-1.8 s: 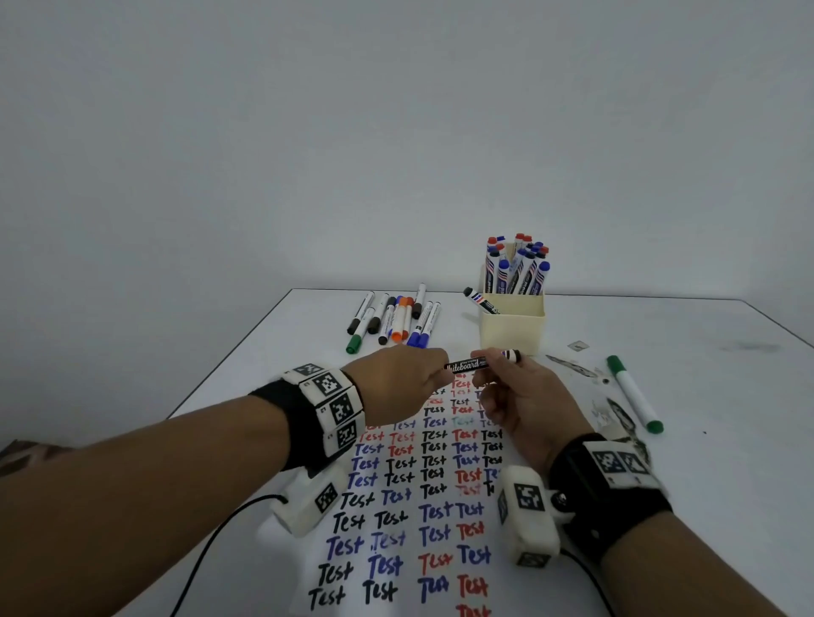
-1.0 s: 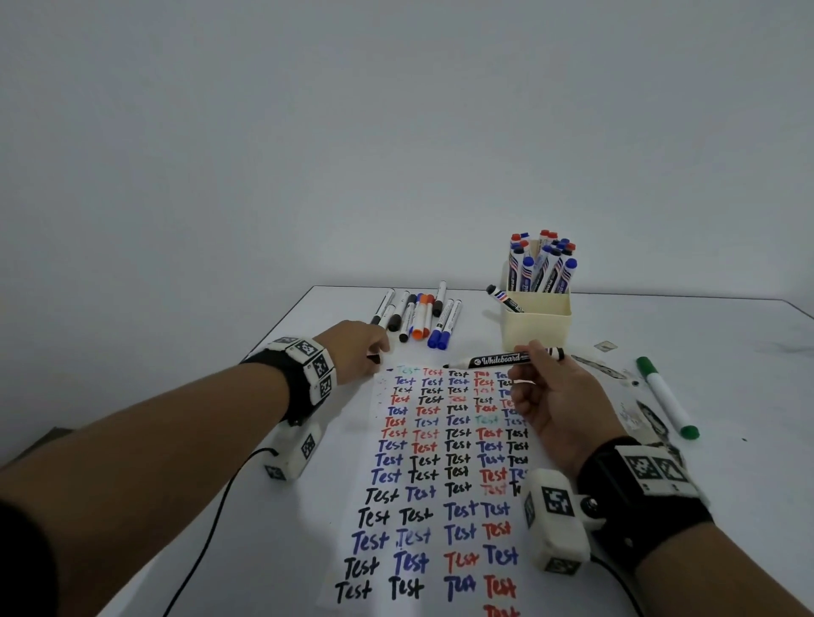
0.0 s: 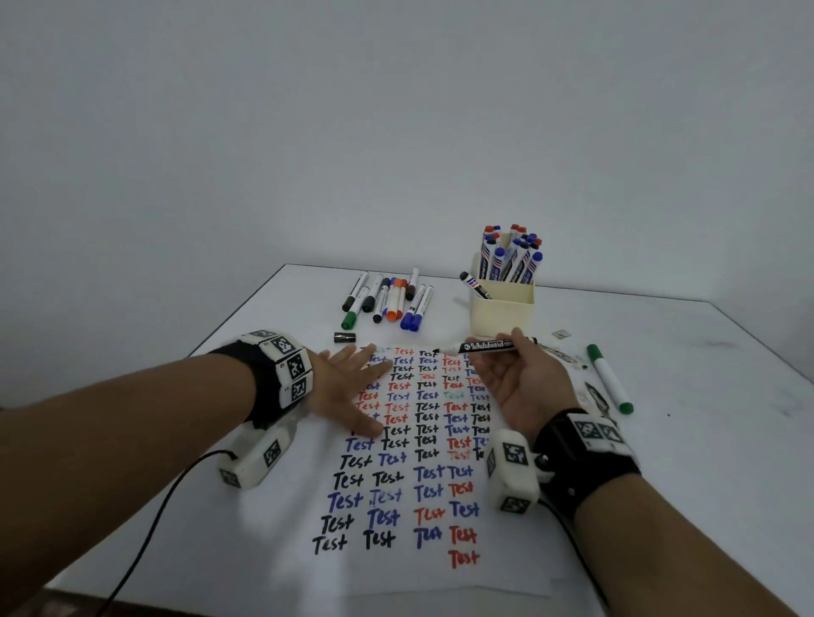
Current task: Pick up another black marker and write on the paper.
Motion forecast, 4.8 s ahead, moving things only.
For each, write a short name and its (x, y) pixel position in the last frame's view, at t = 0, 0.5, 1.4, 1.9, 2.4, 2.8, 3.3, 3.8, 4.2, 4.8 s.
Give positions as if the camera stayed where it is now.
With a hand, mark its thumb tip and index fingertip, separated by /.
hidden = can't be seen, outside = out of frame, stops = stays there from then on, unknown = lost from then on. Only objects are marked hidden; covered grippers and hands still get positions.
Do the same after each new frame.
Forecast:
black whiteboard marker: (487, 346) (546, 392) (539, 429) (544, 427) (546, 427) (550, 425) (561, 411) (510, 331) (485, 354) (480, 345)
black marker cap: (345, 337) (345, 337) (345, 337) (345, 337) (345, 337) (345, 337) (345, 337) (345, 337) (345, 337) (366, 332)
left hand: (380, 436)/(387, 360) (384, 433)/(386, 359) (389, 438)/(390, 363) (389, 439)/(390, 363) (388, 438)/(390, 363) (389, 440)/(390, 364) (386, 436)/(389, 362) (385, 437)/(390, 363) (385, 423)/(391, 361) (364, 336)/(365, 334)
right hand: (513, 328)/(495, 337) (510, 395)/(509, 394) (501, 443)/(511, 439) (505, 441)/(516, 437) (509, 439)/(520, 439) (513, 439)/(523, 438) (519, 421)/(529, 419) (481, 328)/(488, 326) (496, 344)/(484, 343) (474, 348)/(469, 336)

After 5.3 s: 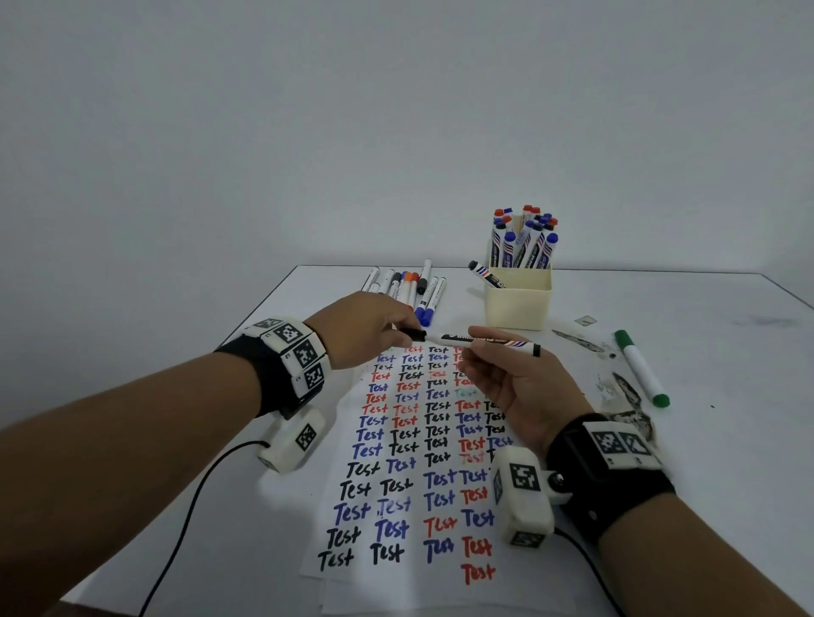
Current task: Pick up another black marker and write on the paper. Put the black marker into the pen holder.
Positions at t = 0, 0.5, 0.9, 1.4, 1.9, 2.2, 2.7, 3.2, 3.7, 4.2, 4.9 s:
black whiteboard marker: (483, 343) (485, 339) (488, 340) (488, 339) (516, 303) (534, 237) (517, 249) (504, 258) stops
black marker cap: (415, 335) (423, 332) (430, 334) (430, 338) (461, 312) (506, 267) hidden hidden hidden hidden hidden
black whiteboard marker: (486, 275) (486, 275) (486, 275) (486, 275) (486, 275) (486, 275) (477, 252) (492, 262) stops
left hand: (410, 338)/(419, 331) (419, 333)/(428, 334) (425, 333)/(432, 337) (428, 339)/(432, 337) (390, 408)/(389, 343) (389, 407)/(388, 344) (389, 410)/(388, 346) (387, 411)/(387, 346) (389, 411)/(388, 346) (391, 411)/(392, 345) (341, 308)/(357, 289)
right hand: (476, 345)/(469, 333) (478, 340)/(471, 330) (479, 338)/(472, 330) (479, 337)/(470, 329) (512, 303)/(534, 281) (536, 234)/(551, 206) (476, 264)/(473, 247) (488, 250)/(493, 228) (502, 247)/(513, 222) (480, 323)/(478, 329) (477, 339)/(470, 342)

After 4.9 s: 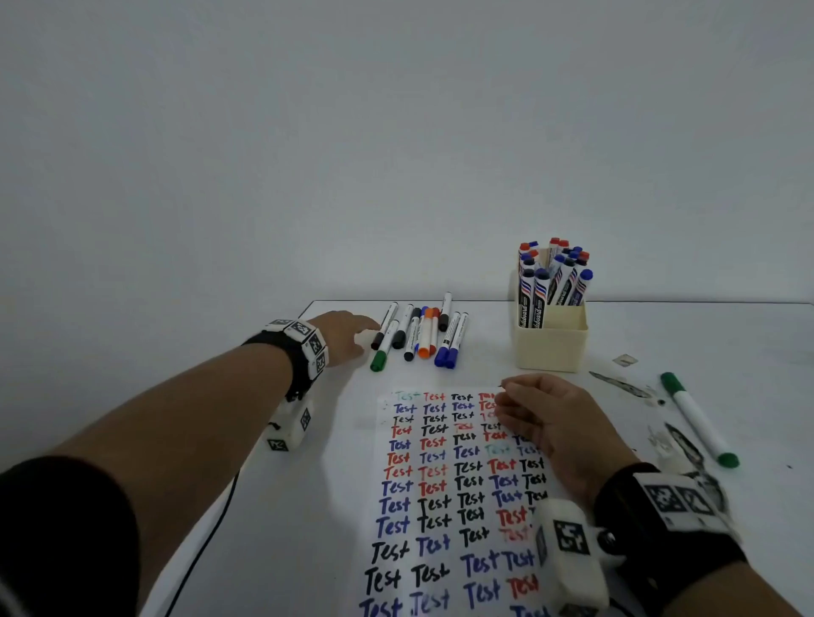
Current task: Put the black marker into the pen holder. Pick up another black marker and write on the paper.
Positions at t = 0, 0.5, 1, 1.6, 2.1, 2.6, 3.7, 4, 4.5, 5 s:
black whiteboard marker: (384, 326) (366, 327) (384, 302) (489, 358) (556, 371) (591, 417) (638, 506) (641, 527) (638, 539) (639, 535)
black marker cap: (376, 341) (362, 335) (341, 326) (360, 350) (380, 376) (346, 380) (344, 394) stops
left hand: (360, 348)/(376, 327) (358, 341)/(355, 336) (345, 329)/(356, 321) (432, 375)/(427, 388) (395, 378)/(404, 349) (348, 382)/(355, 369) (427, 528)/(439, 421) (427, 532)/(437, 423) (429, 540)/(440, 425) (429, 540)/(439, 424)
right hand: (511, 387)/(503, 390) (471, 404)/(471, 393) (465, 366)/(473, 339) (487, 340)/(469, 365) (572, 350)/(545, 364) (615, 404)/(597, 411) (579, 540)/(591, 523) (576, 554)/(593, 550) (571, 567)/(588, 570) (575, 558)/(596, 563)

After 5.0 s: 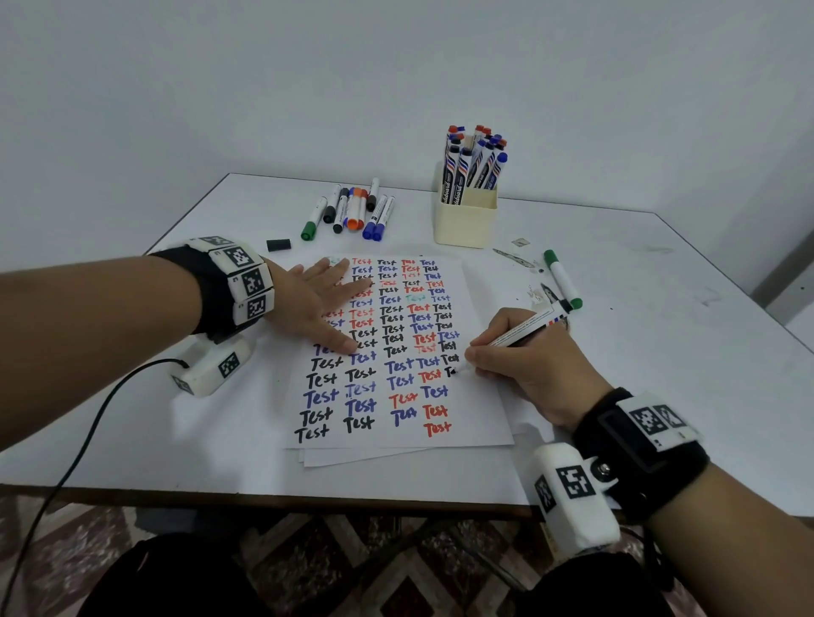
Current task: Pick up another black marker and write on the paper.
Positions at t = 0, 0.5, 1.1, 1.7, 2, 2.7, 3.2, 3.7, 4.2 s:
black whiteboard marker: (513, 336) (519, 335) (524, 332) (531, 225) (458, 215) (489, 225) (478, 197) (469, 193) (460, 202)
black marker cap: (279, 244) (279, 244) (279, 244) (279, 244) (279, 244) (282, 239) (348, 212) (376, 201) (378, 212)
left hand: (360, 353)/(367, 281) (360, 352)/(368, 281) (360, 353)/(368, 281) (359, 354)/(368, 282) (356, 355)/(367, 281) (285, 242)/(281, 235) (344, 225)/(353, 216) (372, 223)/(388, 210) (370, 227)/(386, 226)
right hand: (468, 354)/(482, 351) (471, 352)/(486, 350) (476, 354)/(492, 350) (479, 236)/(492, 230) (421, 232)/(431, 225) (433, 236)/(444, 239) (433, 210)/(435, 207) (438, 204)/(443, 205) (423, 214)/(436, 215)

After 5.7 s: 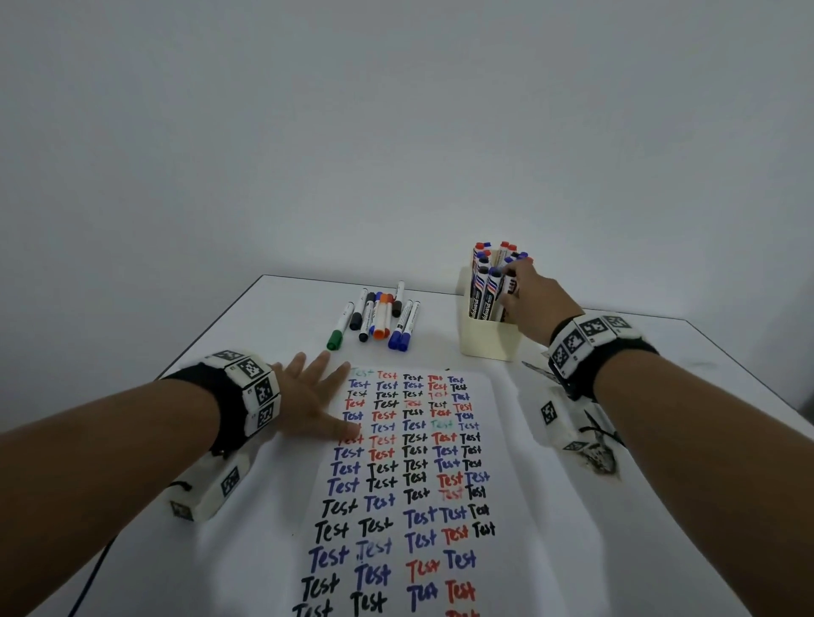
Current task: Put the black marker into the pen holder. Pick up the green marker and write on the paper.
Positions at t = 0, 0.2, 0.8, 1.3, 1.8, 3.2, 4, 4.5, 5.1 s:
green whiteboard marker: (341, 326) (341, 326) (341, 326) (341, 326) (321, 319) (478, 349) (511, 362) (519, 374) (554, 478)
left hand: (359, 436)/(344, 366) (357, 436)/(343, 367) (360, 433)/(345, 366) (352, 364)/(343, 328) (300, 335)/(301, 320) (451, 362)/(444, 363) (334, 345)/(332, 330) (381, 447)/(388, 373) (380, 479)/(387, 391)
right hand: (503, 294)/(504, 274) (506, 288)/(517, 258) (476, 519)/(470, 425) (476, 525)/(471, 430) (481, 525)/(468, 430) (495, 345)/(491, 342) (522, 347)/(513, 350) (513, 378)/(522, 352) (523, 507)/(525, 491)

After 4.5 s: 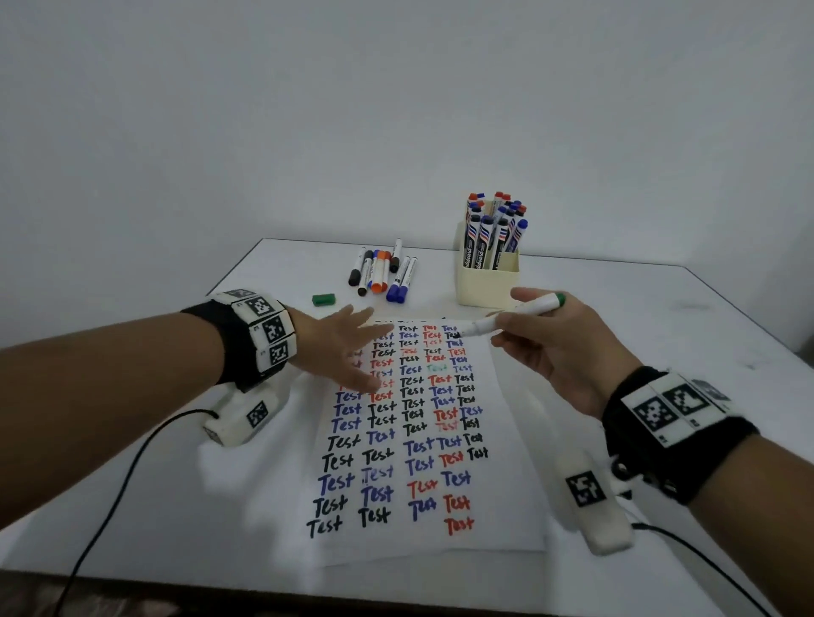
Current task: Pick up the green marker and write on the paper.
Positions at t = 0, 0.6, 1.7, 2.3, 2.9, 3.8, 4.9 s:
green whiteboard marker: (509, 315) (543, 413) (542, 430) (546, 422) (531, 436) (537, 431) (546, 422)
left hand: (380, 386)/(386, 323) (380, 414)/(385, 340) (388, 417)/(387, 341) (388, 418)/(388, 343) (390, 418)/(387, 342) (387, 416)/(387, 341) (384, 416)/(387, 342)
right hand: (500, 315)/(511, 293) (510, 430)/(512, 417) (506, 439)/(516, 440) (507, 420)/(514, 422) (492, 457)/(510, 449) (496, 450)/(516, 446) (507, 444)/(526, 438)

